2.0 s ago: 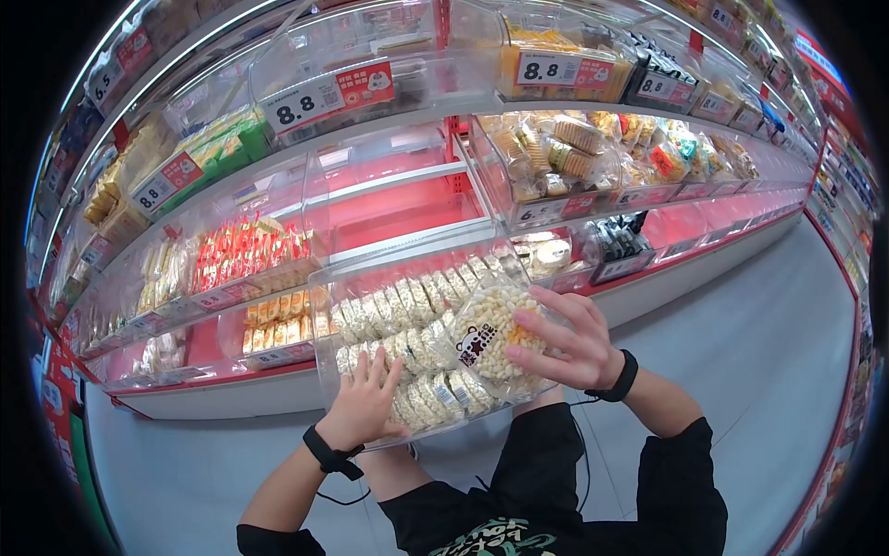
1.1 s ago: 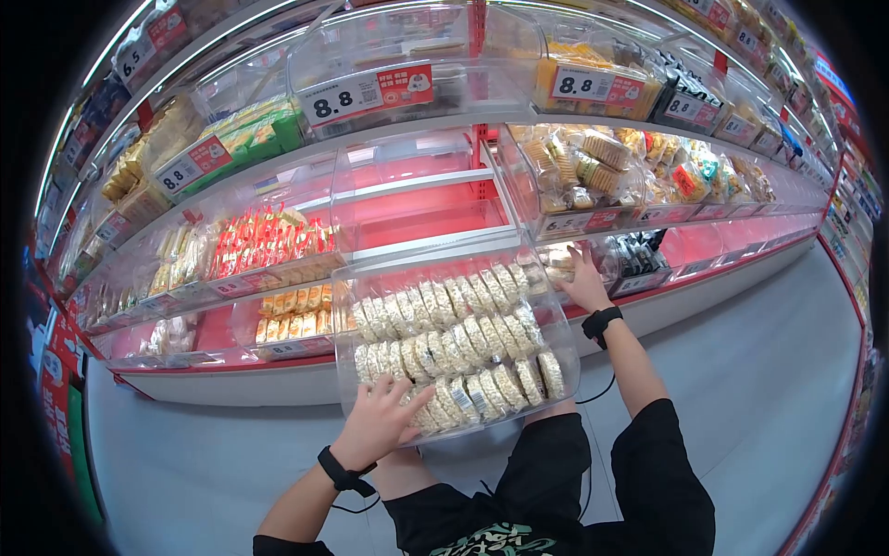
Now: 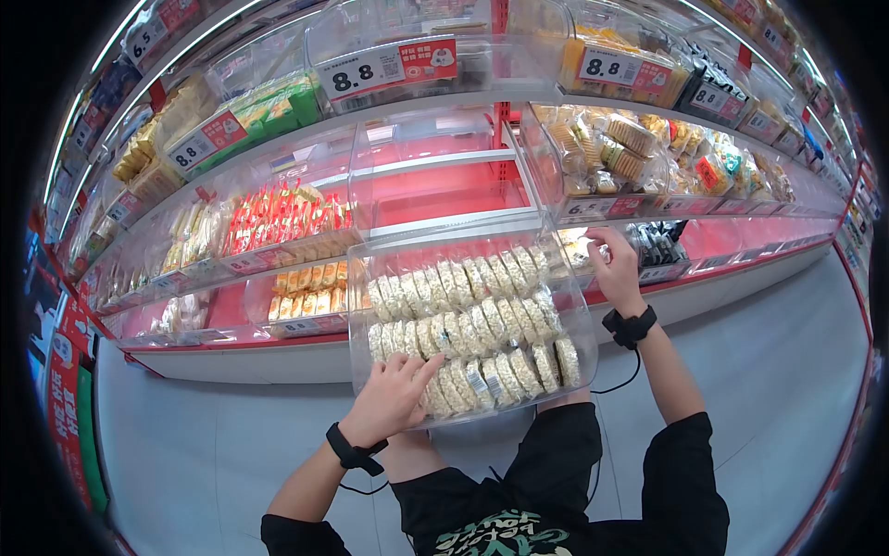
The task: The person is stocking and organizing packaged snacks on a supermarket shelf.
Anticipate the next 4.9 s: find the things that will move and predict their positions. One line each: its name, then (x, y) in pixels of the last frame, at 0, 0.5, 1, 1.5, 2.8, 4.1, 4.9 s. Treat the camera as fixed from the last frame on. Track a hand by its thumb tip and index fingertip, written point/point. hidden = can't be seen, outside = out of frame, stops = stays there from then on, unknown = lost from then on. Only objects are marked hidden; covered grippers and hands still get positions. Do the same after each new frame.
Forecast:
wrapped round rice cakes: (482, 382) (482, 382) (482, 382) (481, 382) (485, 380) (594, 249) (591, 248)
left hand: (421, 413)/(440, 358) (399, 423)/(402, 368) (393, 417)/(401, 369) (387, 410)/(396, 389) (381, 406)/(397, 380) (394, 414)/(402, 386) (396, 407)/(406, 374)
right hand: (587, 250)/(590, 238) (487, 394)/(477, 373) (503, 400)/(468, 371) (496, 391)/(488, 374) (471, 389)/(461, 380) (584, 268)/(615, 238) (577, 257)/(575, 255)

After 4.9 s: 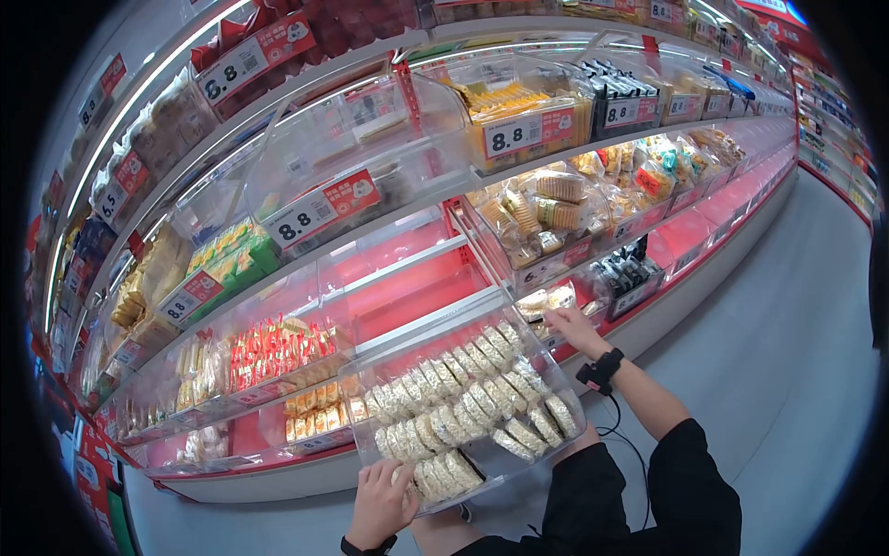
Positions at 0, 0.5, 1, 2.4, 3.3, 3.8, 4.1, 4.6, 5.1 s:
clear plastic snack bin: (463, 403) (462, 409) (463, 422) (462, 408) (461, 411) (454, 410) (452, 413) (455, 414) (459, 414)
bunch of wrapped round rice cakes: (528, 432) (528, 432) (528, 432) (588, 304) (547, 309) (547, 309) (547, 309) (547, 309) hidden
bunch of wrapped round rice cakes: hidden hidden hidden (459, 416) (459, 416) (459, 416) (453, 421) (459, 410) (588, 299)
left hand: (412, 496)/(413, 468) (376, 454)/(373, 448) (406, 486)/(395, 457) (431, 506)/(428, 472) stops
right hand: (544, 318)/(544, 315) (545, 372)/(550, 366) (535, 384)/(526, 354) (604, 296)/(613, 291) (538, 371)/(533, 358) (495, 440)/(434, 407) (458, 429)/(430, 413) (480, 429)/(455, 383) (592, 294)/(610, 280)

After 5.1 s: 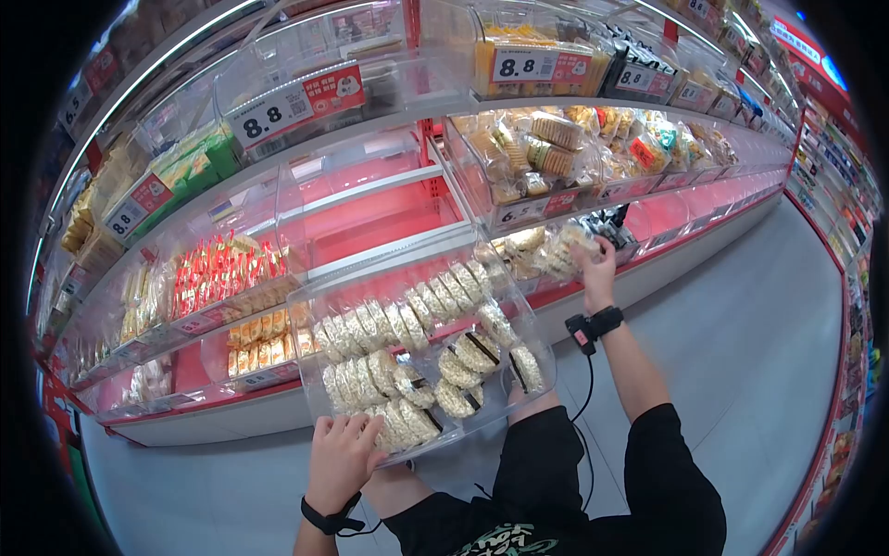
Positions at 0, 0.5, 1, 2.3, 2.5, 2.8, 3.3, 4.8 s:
bunch of wrapped round rice cakes: (567, 252) (527, 252) (533, 252) (532, 250) (532, 249) hidden hidden hidden
left hand: (383, 459)/(380, 423) (385, 459)/(382, 423) (390, 459)/(385, 424) (387, 457)/(382, 423) (390, 457)/(384, 423) (387, 457)/(383, 422) (390, 452)/(387, 412) (374, 436)/(364, 403)
right hand: (572, 247)/(592, 237) (505, 279)/(530, 251) (509, 296)/(525, 253) (532, 269)/(547, 236) (495, 280)/(510, 248) (516, 254)/(534, 231) (522, 257)/(521, 246) (400, 436)/(378, 367)

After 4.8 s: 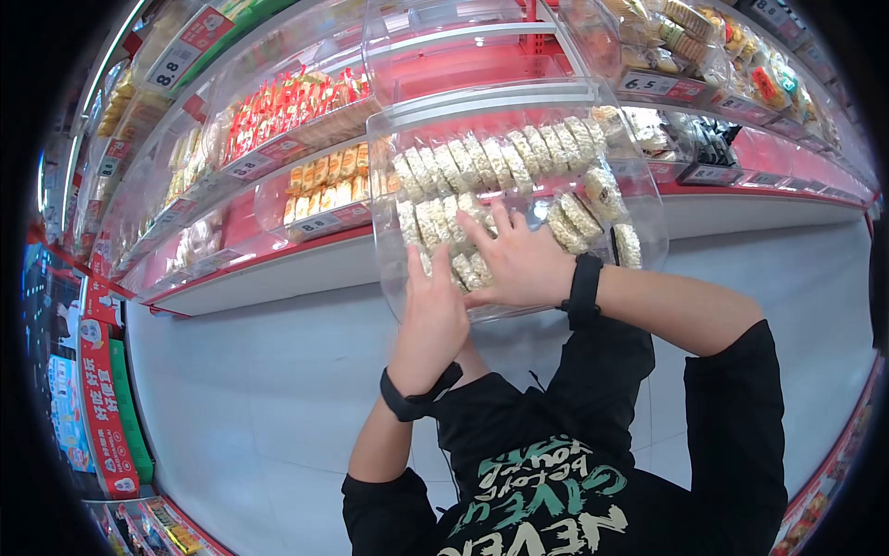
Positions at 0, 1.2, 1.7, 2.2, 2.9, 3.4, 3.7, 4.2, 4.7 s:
stack of wrapped round rice cakes: (465, 225) (574, 203) (601, 153) (642, 133) (736, 145) (727, 148) (690, 153) (684, 144) (696, 144)
rice cake packs with black stripe: hidden (470, 256) (487, 266) (388, 230) (360, 252) (362, 252) (359, 260) (306, 219) (355, 176)
left hand: (449, 291)/(446, 248) (497, 291)/(474, 210) (491, 282)/(456, 203) (377, 270)/(311, 168) (350, 285)/(301, 206) (353, 292)/(311, 209) (351, 297)/(305, 215) (301, 232)/(279, 217) (348, 176)/(327, 173)
right hand: (477, 296)/(467, 210) (583, 219)/(579, 116) (641, 147)/(623, 108) (696, 133)/(663, 104) (790, 178)/(761, 140) (770, 172)/(750, 145) (710, 164)/(719, 171) (698, 149)/(717, 159) (715, 153)/(724, 160)

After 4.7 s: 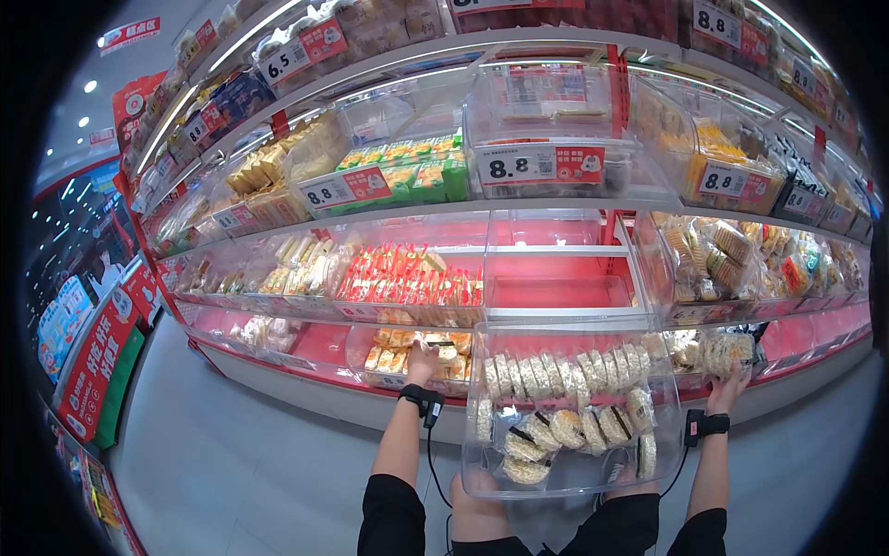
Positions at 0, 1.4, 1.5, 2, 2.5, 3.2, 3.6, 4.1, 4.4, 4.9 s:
stack of wrapped round rice cakes: (725, 353) (708, 349) (704, 349) (689, 350) (684, 355) (691, 346) stops
rice cake packs with black stripe: (438, 349) (429, 353) (425, 351) (421, 350) (386, 370) (355, 402) (345, 419) (377, 419) (400, 419) (621, 494)
left hand: (433, 348)/(414, 337) (428, 358)/(414, 356) (421, 357)/(410, 355) (416, 354)/(405, 341) (375, 375)/(379, 366) (343, 416)/(352, 395) (336, 441)/(343, 413) (337, 437)/(350, 409) (408, 461)/(415, 422) (597, 520)/(567, 463)
right hand: (738, 360)/(747, 361) (713, 346)/(737, 350) (708, 344)/(734, 350) (679, 348)/(705, 338) (656, 351)/(688, 335) (657, 341)/(681, 332) (672, 357)/(697, 337) (681, 369)/(668, 337) (715, 391)/(711, 384) (661, 511)/(699, 450)

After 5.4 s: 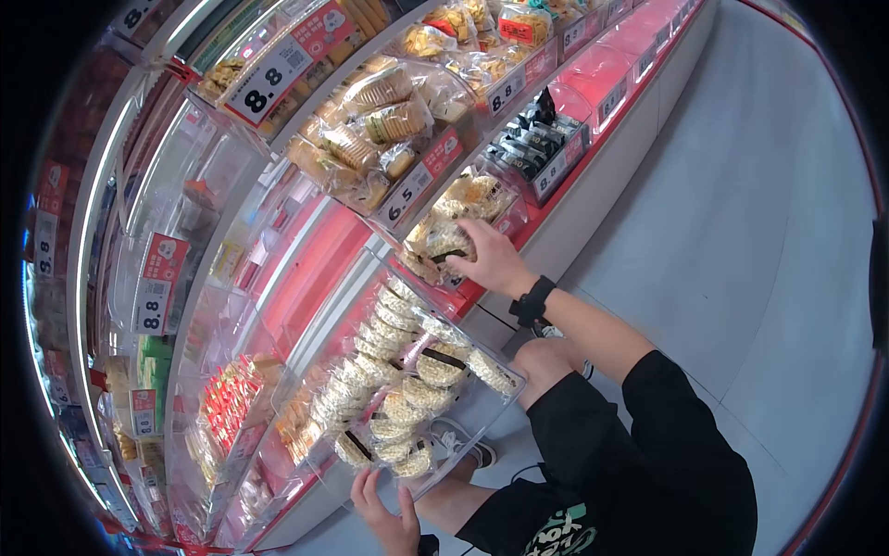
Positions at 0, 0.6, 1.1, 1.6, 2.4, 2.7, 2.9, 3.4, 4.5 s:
rice cake packs with black stripe: (447, 246) (430, 246) (421, 255) (414, 258) (407, 270) (407, 270) hidden hidden hidden
wrapped round rice cake: (413, 460) (413, 460) (413, 460) (413, 460) (413, 460) (413, 460) (416, 460) (418, 459) (358, 480)
left hand: (404, 492)/(378, 475) (412, 489)/(388, 472) (414, 488)/(404, 476) (407, 491)/(394, 481) (400, 489)/(398, 471) (415, 485)/(395, 453) (414, 481)/(404, 462) (422, 473)/(414, 456) (318, 515)/(299, 499)
right hand: (451, 261)/(459, 223) (441, 259)/(445, 250) (436, 245)/(441, 240) (439, 263)/(437, 218) (480, 250)/(447, 208) (418, 288)/(371, 262) (358, 439)/(328, 439) (435, 448)/(433, 441) (359, 477)/(379, 474)

